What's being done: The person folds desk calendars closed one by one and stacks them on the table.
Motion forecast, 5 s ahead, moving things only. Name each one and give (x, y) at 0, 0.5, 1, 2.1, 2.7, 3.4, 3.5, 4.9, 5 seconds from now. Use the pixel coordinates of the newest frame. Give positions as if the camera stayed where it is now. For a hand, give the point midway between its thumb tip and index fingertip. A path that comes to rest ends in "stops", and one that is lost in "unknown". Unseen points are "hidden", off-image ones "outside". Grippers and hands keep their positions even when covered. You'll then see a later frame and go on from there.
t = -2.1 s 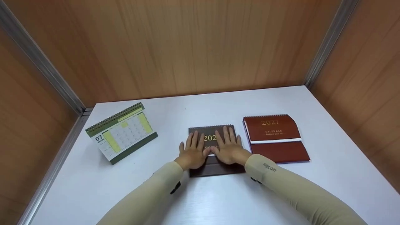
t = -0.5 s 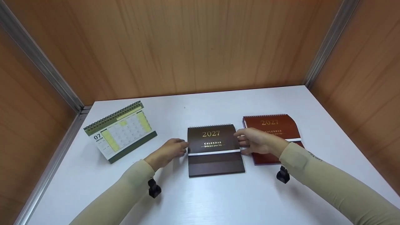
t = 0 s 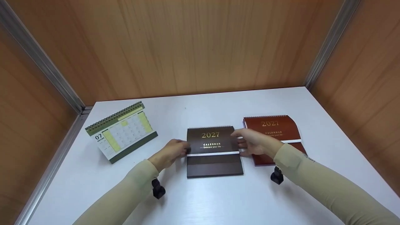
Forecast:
dark brown 2027 desk calendar: (213, 151) (212, 150) (212, 146) (251, 133) (270, 133) (278, 135) (277, 135) (275, 138) (276, 138)
left hand: (185, 145) (185, 146) (183, 143) (221, 131) (241, 132) (251, 134) (251, 135) (250, 138) (251, 138)
right hand: (229, 136) (227, 135) (228, 132) (270, 121) (288, 123) (295, 127) stops

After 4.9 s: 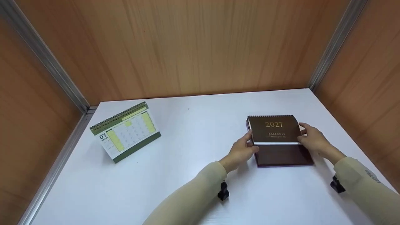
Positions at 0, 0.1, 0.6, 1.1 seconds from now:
left hand: (254, 139) (254, 139) (253, 142) (226, 130)
right hand: (297, 130) (296, 129) (289, 125) (280, 119)

